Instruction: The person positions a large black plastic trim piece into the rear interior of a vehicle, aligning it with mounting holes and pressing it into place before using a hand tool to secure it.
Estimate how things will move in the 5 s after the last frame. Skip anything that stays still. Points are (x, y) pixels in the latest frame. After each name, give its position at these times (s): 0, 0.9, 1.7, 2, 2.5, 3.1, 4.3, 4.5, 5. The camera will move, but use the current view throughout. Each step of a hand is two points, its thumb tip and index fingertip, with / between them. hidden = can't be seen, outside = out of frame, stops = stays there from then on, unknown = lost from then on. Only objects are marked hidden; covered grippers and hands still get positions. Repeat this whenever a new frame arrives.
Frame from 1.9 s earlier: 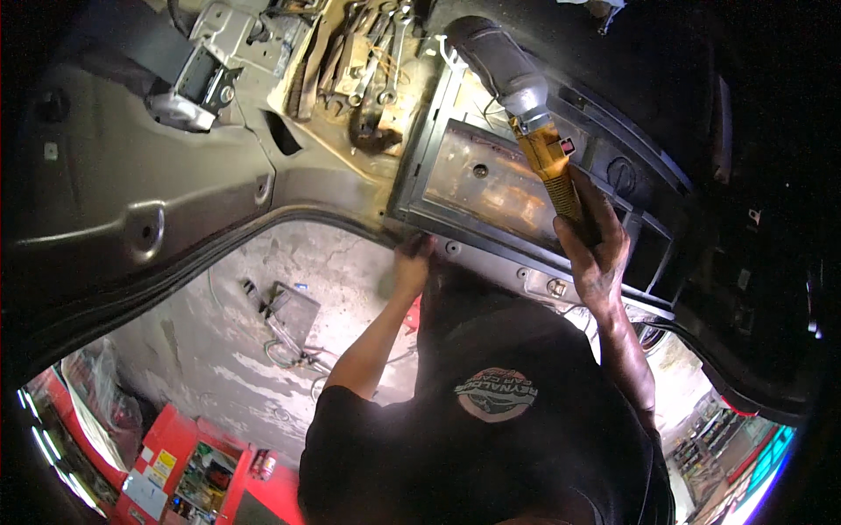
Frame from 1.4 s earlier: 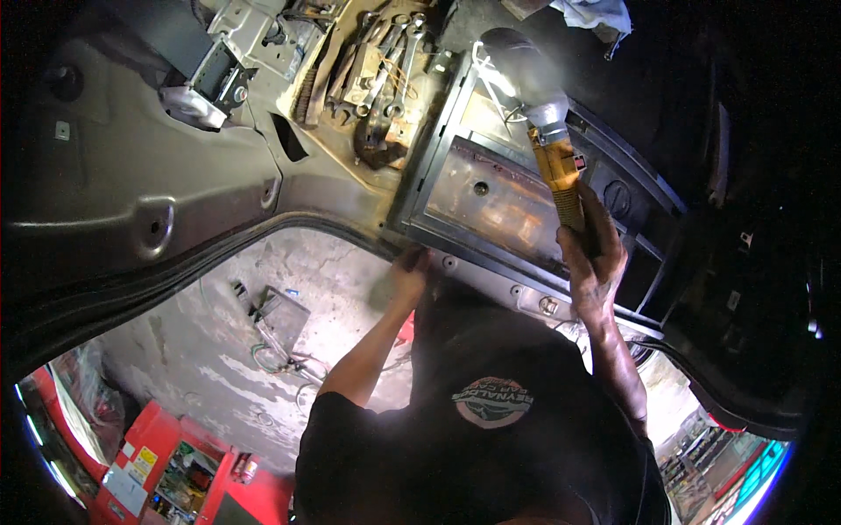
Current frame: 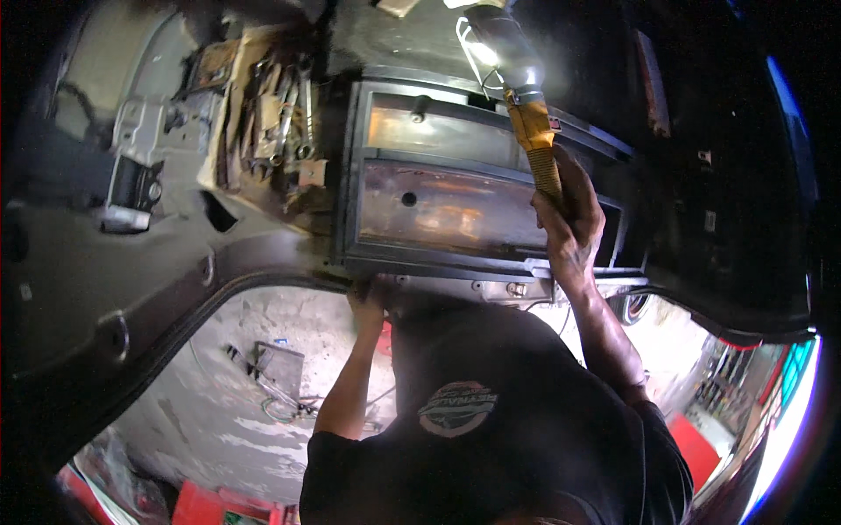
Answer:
yellow-handled work light: (526, 105) (586, 126) (588, 119) (613, 136) (651, 178) (675, 216) (681, 202) (685, 191) (682, 192)
left hand: (374, 278)/(374, 277) (336, 270)/(342, 277) (376, 47)/(371, 57) (422, 61)/(401, 66) (551, 97)/(529, 97) (586, 113)/(571, 112) (650, 141)/(631, 153) (650, 143)/(634, 154) (640, 145)/(616, 153)
right hand: (542, 197)/(556, 155) (596, 216)/(608, 181) (604, 209)/(612, 173) (621, 216)/(629, 184) (644, 245)/(654, 223) (664, 261)/(671, 248) (670, 239)/(681, 231) (677, 229)/(686, 222) (677, 229)/(685, 222)

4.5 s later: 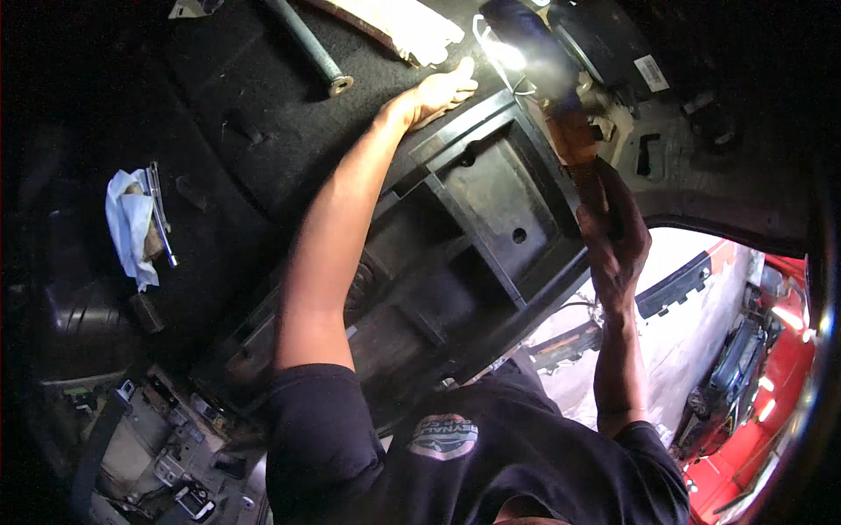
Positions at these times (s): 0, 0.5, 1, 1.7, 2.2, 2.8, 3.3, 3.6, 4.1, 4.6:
yellow-handled work light: (562, 112) (559, 120) (529, 131) (484, 145) (456, 158) (425, 186) (469, 152) (560, 141) (630, 173) (634, 193)
left hand: (470, 65)/(478, 86) (453, 91)/(453, 116) (367, 141)/(373, 163) (285, 192)/(322, 204) (279, 222)/(296, 229) (266, 224)/(295, 230) (275, 229)/(293, 226) (280, 232)/(289, 226) (444, 103)/(466, 83) (463, 74)/(488, 74)
right hand: (584, 211)/(604, 166) (585, 212)/(600, 169) (565, 232)/(578, 183) (532, 240)/(538, 191) (512, 249)/(515, 199) (489, 268)/(479, 223) (526, 254)/(525, 204) (575, 233)/(591, 189) (625, 254)/(645, 223) (628, 275)/(647, 246)

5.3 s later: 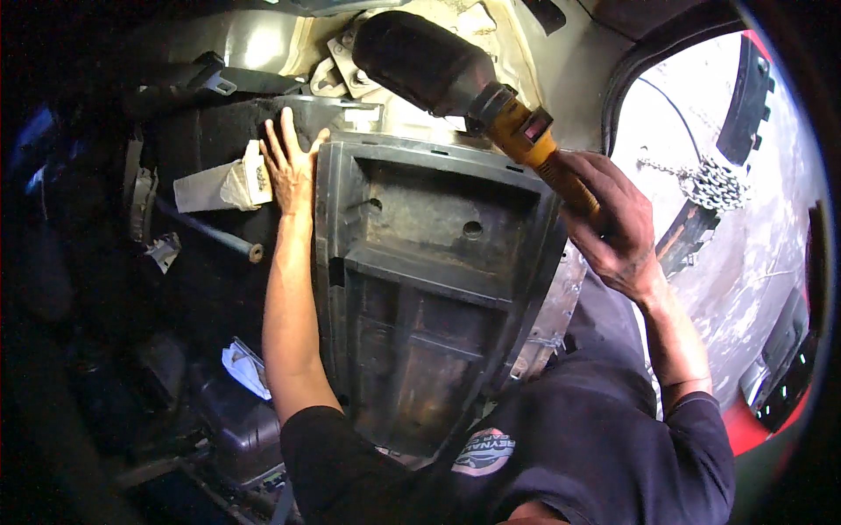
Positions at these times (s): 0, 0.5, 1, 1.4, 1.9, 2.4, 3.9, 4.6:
yellow-handled work light: (491, 108) (471, 97) (495, 92) (517, 97) (553, 106) (565, 105) (569, 104) (576, 91)
left hand: (312, 144)/(328, 121) (316, 145)/(322, 122) (323, 141)/(310, 115) (326, 134)/(289, 110) (326, 136)/(281, 114) (330, 143)/(290, 113) (330, 134)/(285, 114) (323, 138)/(292, 117)
right hand: (573, 207)/(566, 154) (558, 196)/(546, 144) (574, 184)/(564, 136) (592, 190)/(586, 141) (620, 200)/(616, 151) (627, 199)/(623, 149) (626, 195)/(624, 149) (633, 190)/(631, 141)

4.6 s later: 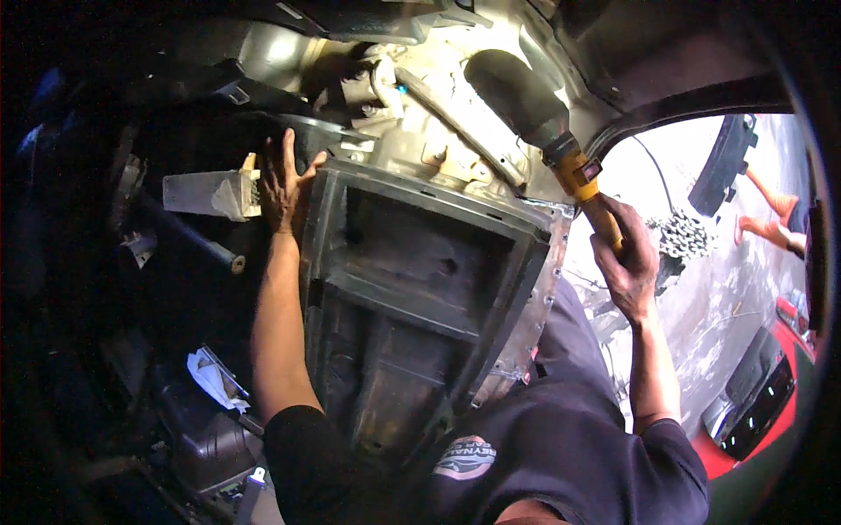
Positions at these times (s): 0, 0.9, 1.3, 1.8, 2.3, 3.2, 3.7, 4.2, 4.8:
yellow-handled work light: (562, 151) (561, 127) (609, 153) (609, 158) (604, 164) (599, 174) stops
metal mounting bracket: (368, 89) (368, 89) (368, 89) (368, 89) (368, 89) (368, 89) (374, 89) (387, 100) (385, 100)
left hand: (317, 159)/(292, 133) (310, 167)/(324, 146) (363, 97)/(373, 83) (428, 111)/(447, 94) (432, 111)/(450, 92) (451, 119)/(462, 106) (382, 77)/(381, 61) (380, 89)/(380, 81) (379, 84)/(365, 84)
right hand: (601, 243)/(605, 200) (599, 240)/(609, 192) (636, 260)/(650, 217) (638, 262)/(652, 220) (635, 262)/(647, 221) (633, 264)/(642, 226) (627, 270)/(637, 231) (633, 275)/(644, 240) (631, 276)/(639, 237)

